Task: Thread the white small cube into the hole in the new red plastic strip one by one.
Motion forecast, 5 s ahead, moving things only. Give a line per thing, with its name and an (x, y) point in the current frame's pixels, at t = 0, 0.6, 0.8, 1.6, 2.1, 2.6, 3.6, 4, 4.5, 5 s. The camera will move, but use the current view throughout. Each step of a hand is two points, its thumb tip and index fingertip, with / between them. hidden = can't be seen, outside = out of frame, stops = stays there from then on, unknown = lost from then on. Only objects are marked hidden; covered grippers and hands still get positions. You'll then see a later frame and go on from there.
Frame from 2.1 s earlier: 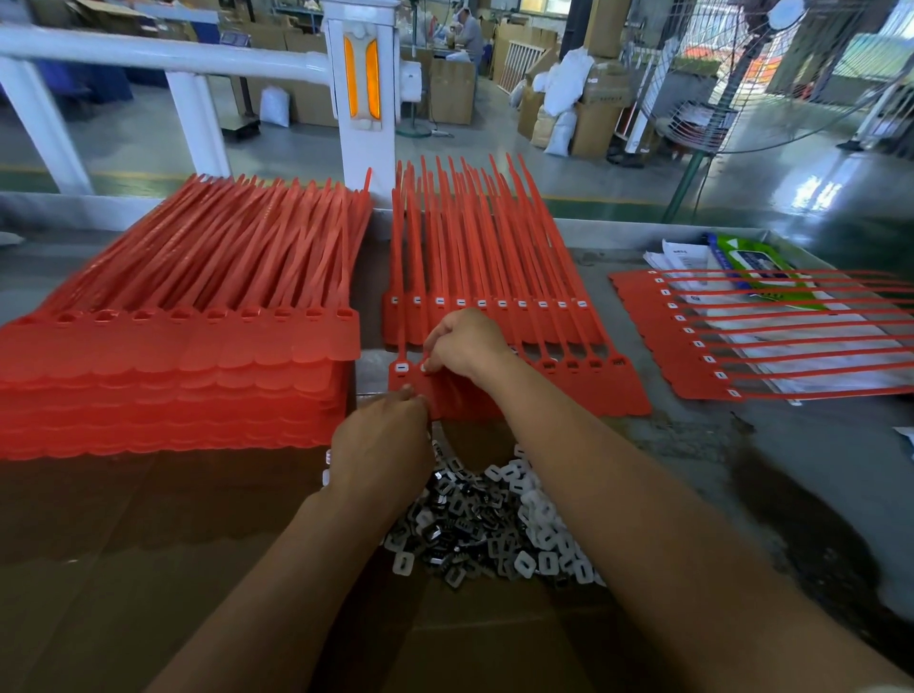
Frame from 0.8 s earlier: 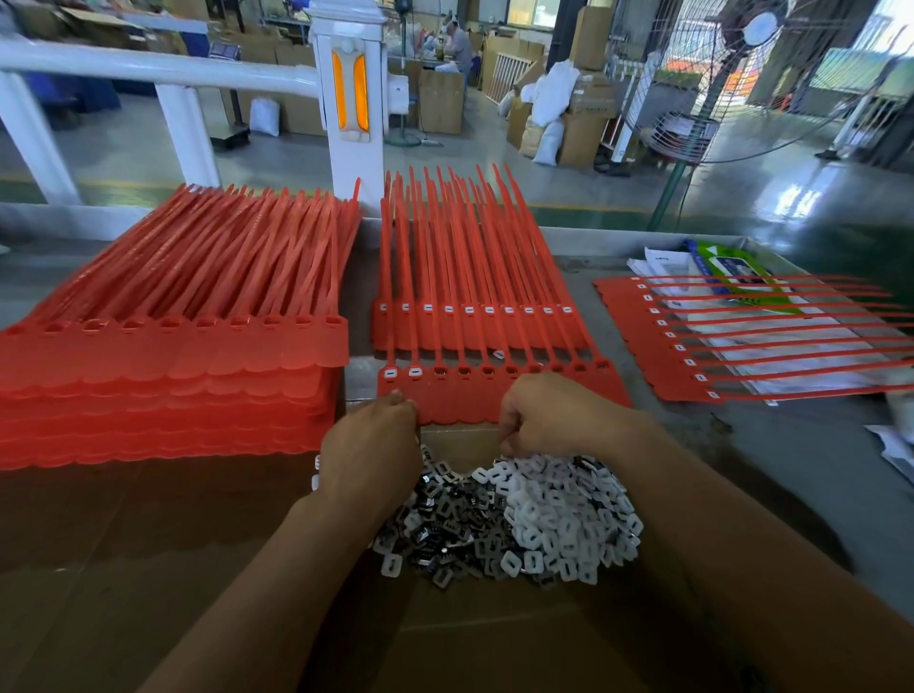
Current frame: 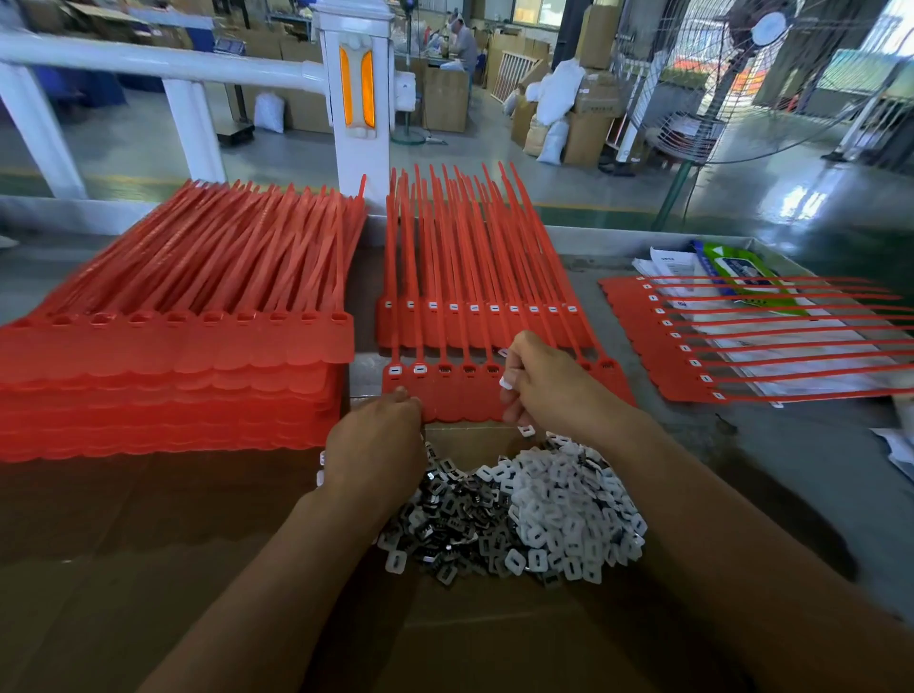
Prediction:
small white plastic insert: (506, 383) (454, 361) (443, 367) stops
small white plastic insert: (527, 430) (527, 430) (527, 430) (527, 430) (527, 430) (527, 430) (518, 377) (471, 363) (468, 369) (468, 370)
right hand: (505, 366)/(503, 377) (453, 351)/(446, 353) (439, 355)/(432, 358) (438, 367)/(437, 355) (446, 361)/(439, 352) (513, 419)/(503, 411) (505, 383)/(509, 374) (469, 359)/(464, 353) (467, 361)/(462, 360) (460, 367)/(462, 361)

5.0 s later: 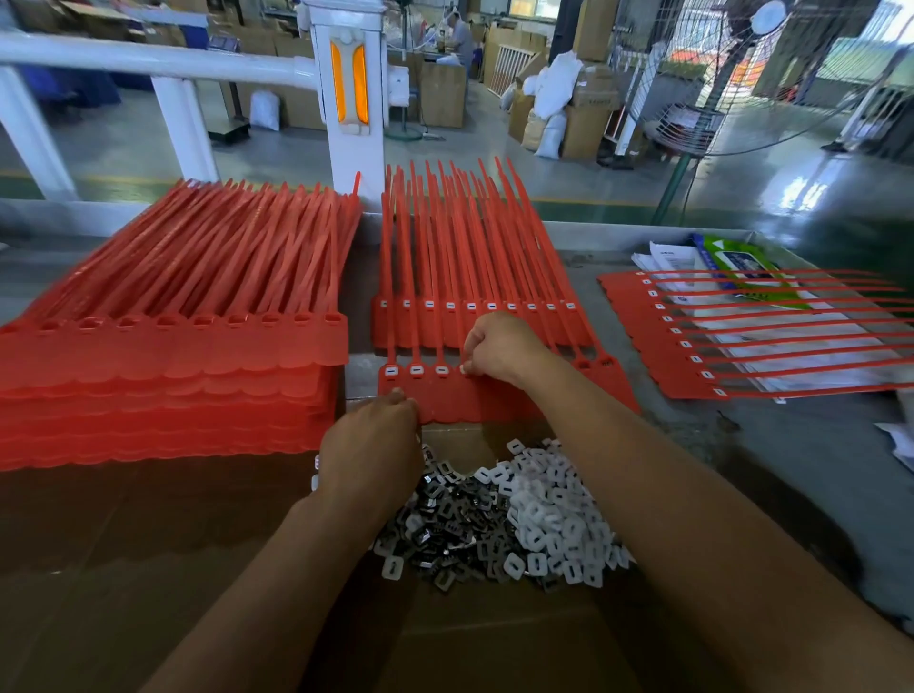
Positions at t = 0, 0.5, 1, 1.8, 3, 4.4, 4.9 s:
right hand: (458, 366)/(460, 360) (439, 345)/(463, 348) (461, 362)/(464, 357) (505, 446)/(507, 443) (487, 361)/(483, 354) (488, 369)/(486, 359) (519, 415)/(519, 403)

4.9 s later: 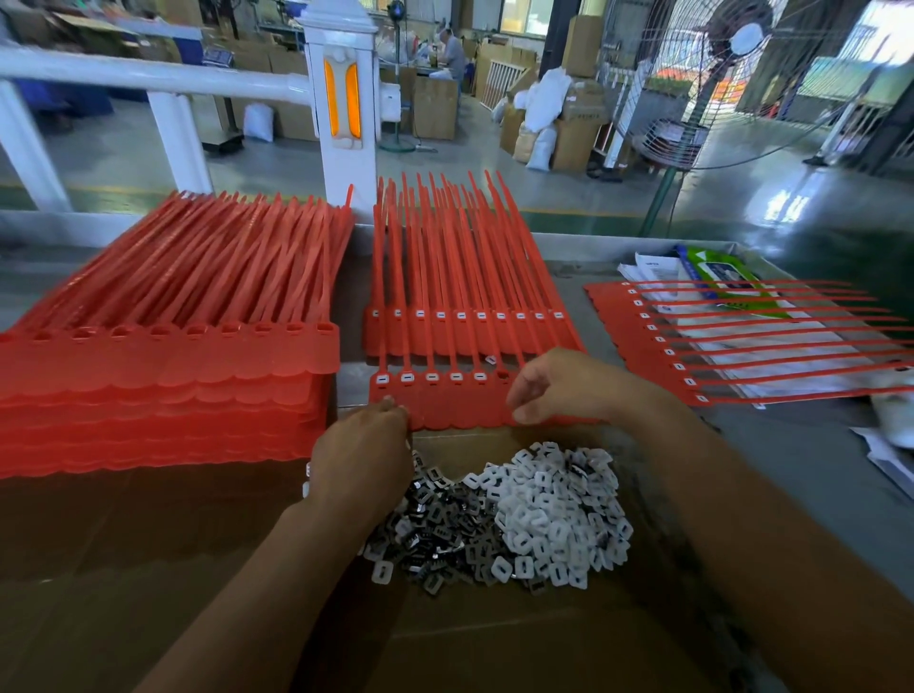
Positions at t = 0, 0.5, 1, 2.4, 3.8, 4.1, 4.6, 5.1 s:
small white plastic insert: hidden hidden (527, 377) (501, 376) stops
small white plastic insert: hidden hidden hidden hidden hidden hidden (521, 439) (534, 387)
right hand: (508, 422)/(507, 411) (537, 453)/(530, 440) (524, 374)/(525, 377) (502, 375)/(495, 363) (501, 384)/(501, 378) (510, 456)/(500, 441) (511, 438)/(516, 436) (526, 388)/(525, 383)

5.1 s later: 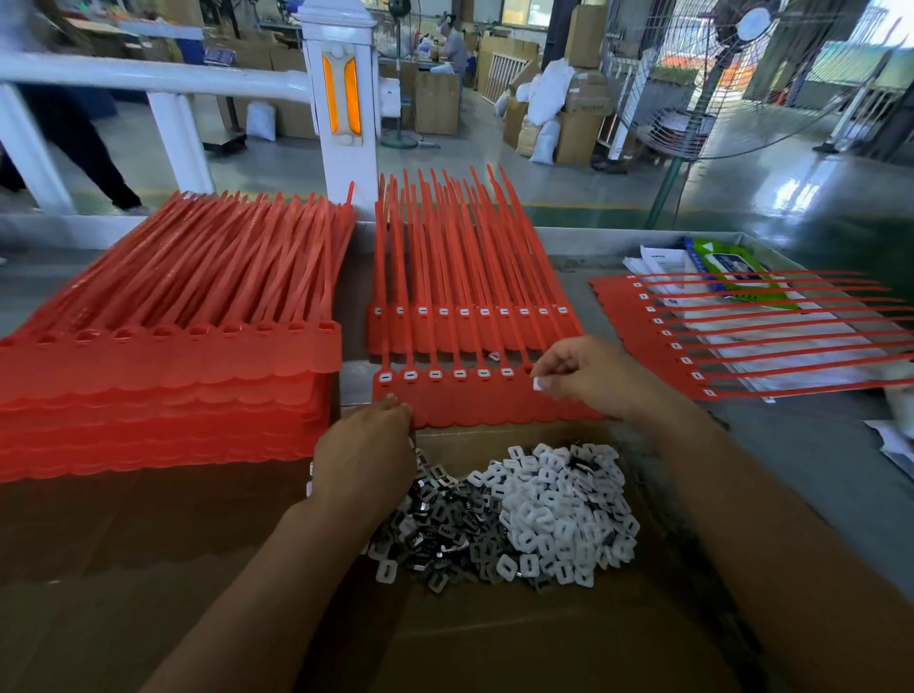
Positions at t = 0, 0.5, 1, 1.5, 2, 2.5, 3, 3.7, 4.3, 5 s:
small white plastic insert: hidden hidden hidden hidden hidden hidden hidden (560, 447) (572, 374) (551, 370)
right hand: (530, 383)/(529, 379) (525, 363)/(522, 359) (520, 370)/(520, 367) (526, 370)/(523, 357) (524, 373)/(528, 358) (523, 365)/(522, 362) (544, 444)/(542, 435) (542, 427)/(548, 440) (566, 370)/(554, 373) (545, 364)/(546, 364)

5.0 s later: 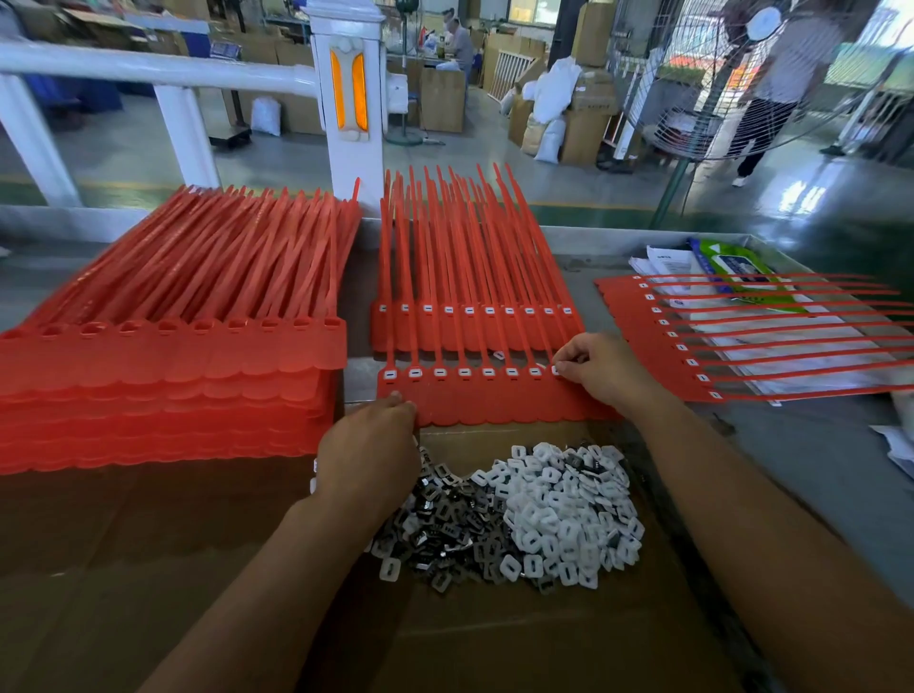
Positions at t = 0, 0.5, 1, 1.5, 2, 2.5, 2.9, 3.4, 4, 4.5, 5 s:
small white plastic insert: hidden hidden hidden hidden hidden (542, 448) (553, 412) (586, 373) (580, 362) (579, 369) (578, 369)
right hand: (550, 364)/(550, 364) (550, 369)/(554, 357) (547, 368)/(550, 352) (547, 368)/(556, 359) (535, 432)/(529, 426) (532, 442)/(531, 449) (544, 412)/(533, 409) (582, 371)/(574, 360) (583, 356)/(574, 357) (575, 367)/(571, 366) (572, 372)/(573, 352)

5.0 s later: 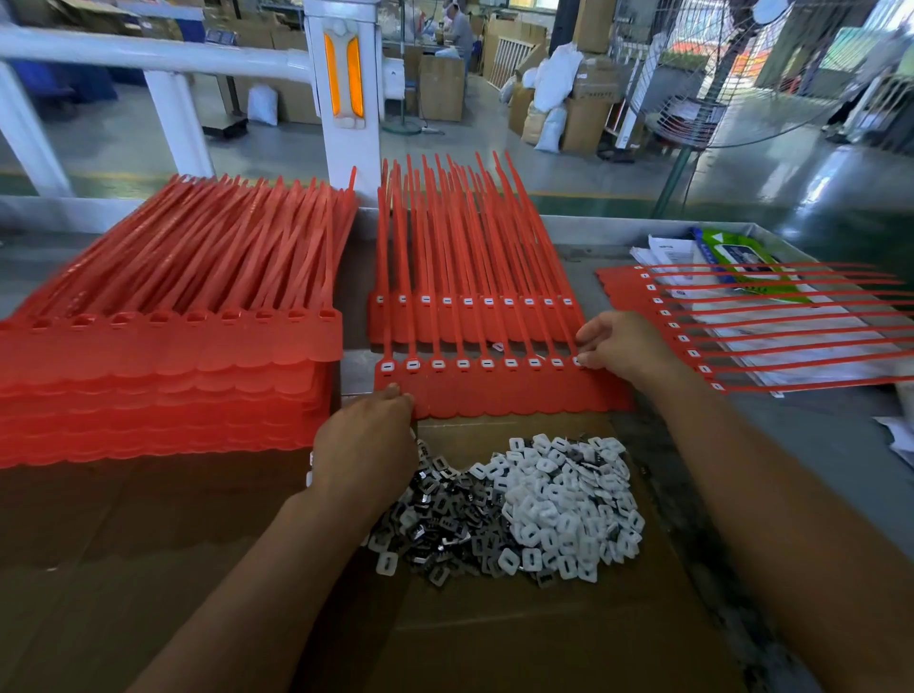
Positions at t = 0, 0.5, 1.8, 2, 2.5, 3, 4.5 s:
small white plastic insert: hidden hidden (561, 400) (564, 402) (618, 344) (603, 357) (601, 356)
right hand: (572, 362)/(573, 343) (574, 362)/(580, 343) (556, 390)/(558, 394) (555, 403)/(557, 395) (620, 339)/(610, 330) (602, 353)/(599, 354) (604, 346)/(600, 353)

